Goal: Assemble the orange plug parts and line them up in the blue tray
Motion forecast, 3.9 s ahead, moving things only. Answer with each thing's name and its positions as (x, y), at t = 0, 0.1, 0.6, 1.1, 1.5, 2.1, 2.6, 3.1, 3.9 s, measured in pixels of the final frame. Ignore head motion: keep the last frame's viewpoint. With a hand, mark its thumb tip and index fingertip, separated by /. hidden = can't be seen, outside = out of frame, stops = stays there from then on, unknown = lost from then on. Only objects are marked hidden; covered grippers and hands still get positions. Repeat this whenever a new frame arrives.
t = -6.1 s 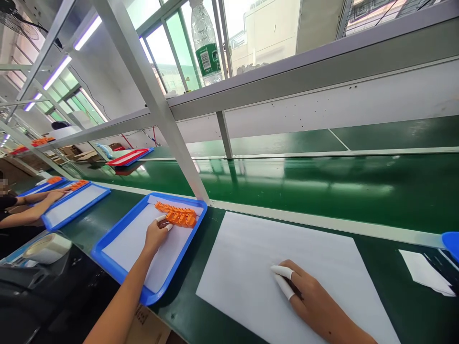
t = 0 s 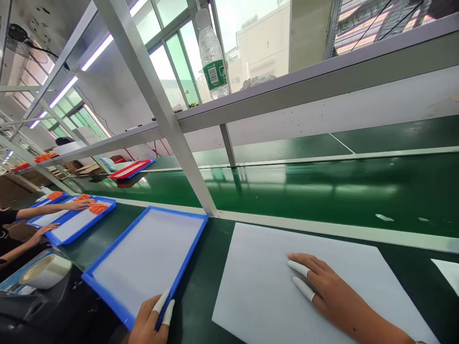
blue tray with white liner: (147, 260) (149, 259) (157, 255) (206, 212) stops
left hand: (164, 312)/(167, 297) (171, 305)/(175, 294) (180, 300)/(178, 292) (236, 286)/(245, 272) (321, 257)/(327, 260) (320, 236)/(322, 237) (322, 237)/(325, 237) (304, 256)/(320, 252) (298, 257)/(316, 253)
right hand: (304, 283)/(296, 280) (306, 281)/(293, 276) (301, 280)/(290, 268) (320, 282)/(308, 283) (325, 275)/(310, 263) (317, 263)/(311, 250) (318, 265)/(314, 255) (323, 268)/(311, 252) (327, 278)/(306, 253)

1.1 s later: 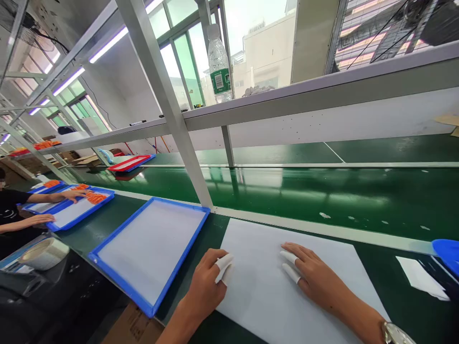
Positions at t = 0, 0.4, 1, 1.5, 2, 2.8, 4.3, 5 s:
left hand: (226, 269)/(235, 257) (302, 248)/(307, 251) (303, 231)/(306, 232) (305, 232)/(308, 233) (288, 248)/(302, 244) (283, 249)/(299, 245) (282, 247)/(294, 247) (285, 247)/(294, 244)
right hand: (300, 271)/(290, 271) (305, 265)/(293, 255) (299, 254)/(295, 243) (299, 256)/(297, 248) (304, 258)/(295, 245) (307, 268)/(290, 247) (310, 268)/(298, 260) (305, 268)/(294, 261)

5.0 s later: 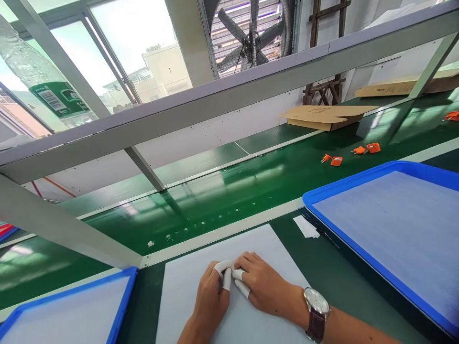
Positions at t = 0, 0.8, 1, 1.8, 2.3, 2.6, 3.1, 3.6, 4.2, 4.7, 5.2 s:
orange plug: (332, 160) (332, 160) (332, 160) (332, 160) (332, 160) (332, 160) (332, 160) (332, 160) (332, 160) (332, 160) (234, 219)
orange plug: (367, 149) (367, 149) (367, 149) (367, 149) (367, 149) (367, 149) (367, 149) (367, 149) (290, 176) (256, 177) (231, 209)
left hand: (227, 275)/(233, 265) (228, 275)/(235, 267) (225, 276)/(235, 268) (227, 274)/(234, 266) (223, 279)/(232, 268) (225, 269)/(230, 264) (227, 265)/(228, 259) (222, 267)/(225, 264) stops
right hand: (249, 285)/(238, 284) (251, 285)/(241, 286) (251, 285)/(241, 287) (252, 286)/(240, 286) (235, 316)/(237, 325) outside unknown

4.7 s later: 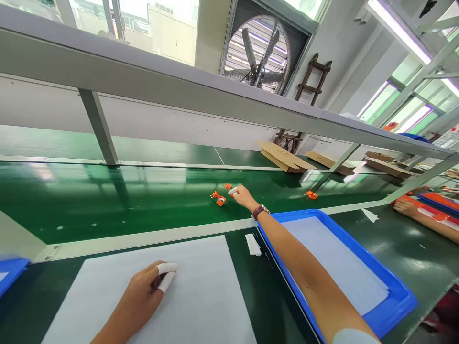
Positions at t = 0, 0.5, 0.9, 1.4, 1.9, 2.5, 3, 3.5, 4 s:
orange plug: (218, 199) (200, 225) (187, 308) (193, 322) outside (158, 338) (167, 329) (169, 330) (166, 324)
orange plug: (229, 188) (201, 211) (195, 264) (194, 264) (197, 268) stops
left hand: (167, 278)/(178, 269) (166, 278)/(177, 273) (168, 282)/(180, 273) (169, 315)/(179, 280) (147, 336)/(163, 303) (158, 333)/(161, 304) (161, 343)/(167, 302) (163, 339)/(167, 319) (162, 333)/(169, 315)
right hand: (228, 195)/(229, 193) (204, 230)/(202, 225) (199, 307)/(188, 285) (193, 305)/(196, 281) outside/(165, 299) (174, 325)/(172, 305) (178, 319)/(175, 308) (177, 326)/(171, 317) (174, 327)/(166, 319)

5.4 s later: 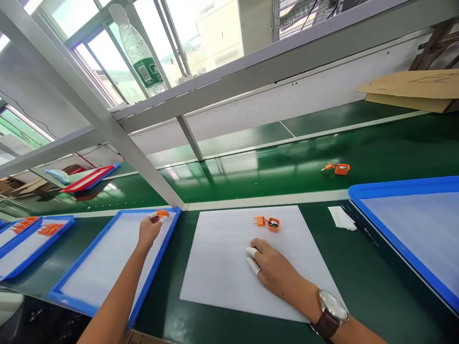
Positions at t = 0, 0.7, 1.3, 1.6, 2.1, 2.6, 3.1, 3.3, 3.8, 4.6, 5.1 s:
orange plug: (337, 169) (337, 169) (337, 169) (337, 169) (223, 185) (122, 243) (198, 252) (220, 243) (240, 233) (241, 234) (244, 233)
left hand: (168, 216)/(163, 212) (165, 223)/(164, 214) (240, 241)/(249, 238) (239, 248)/(247, 253) (238, 244)/(245, 241) (227, 229)/(231, 220) (236, 241)/(237, 232) (241, 245)/(241, 235) (243, 253)/(244, 235) (243, 252)/(246, 241) (243, 252)/(248, 237)
right hand: (259, 259)/(249, 261) (254, 259)/(247, 261) (266, 235)/(254, 225) (293, 188)/(295, 173) (265, 183)/(270, 173) (233, 238)/(229, 211) (245, 245)/(244, 230) (250, 245)/(244, 233) (254, 246)/(249, 236) (252, 250)/(245, 242) (251, 247)/(246, 240)

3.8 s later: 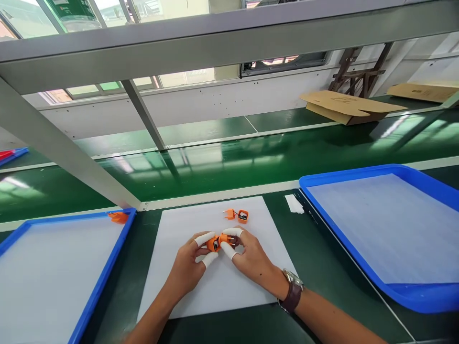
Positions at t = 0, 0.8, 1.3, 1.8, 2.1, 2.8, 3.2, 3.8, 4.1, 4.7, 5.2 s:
orange plug: (219, 242) (215, 235) (219, 234) (221, 233) (220, 234) (217, 236) (219, 237) (217, 236) (212, 231) (150, 219) (103, 231)
left hand: (215, 254)/(216, 234) (214, 252)/(217, 240) (215, 251)/(220, 235) (216, 251)/(220, 234) (215, 251)/(220, 239) (215, 250)/(221, 234) (216, 251)/(220, 234) (215, 251)/(222, 232) (214, 245)/(213, 228) (154, 226)/(143, 214) (116, 232)/(107, 228)
right hand: (226, 244)/(222, 235) (224, 249)/(217, 241) (224, 246)/(218, 239) (227, 246)/(221, 238) (226, 247)/(222, 241) (225, 247)/(219, 241) (227, 248)/(222, 242) (223, 247)/(219, 242) (233, 229)/(224, 233) (230, 250)/(216, 243) (232, 253)/(215, 248)

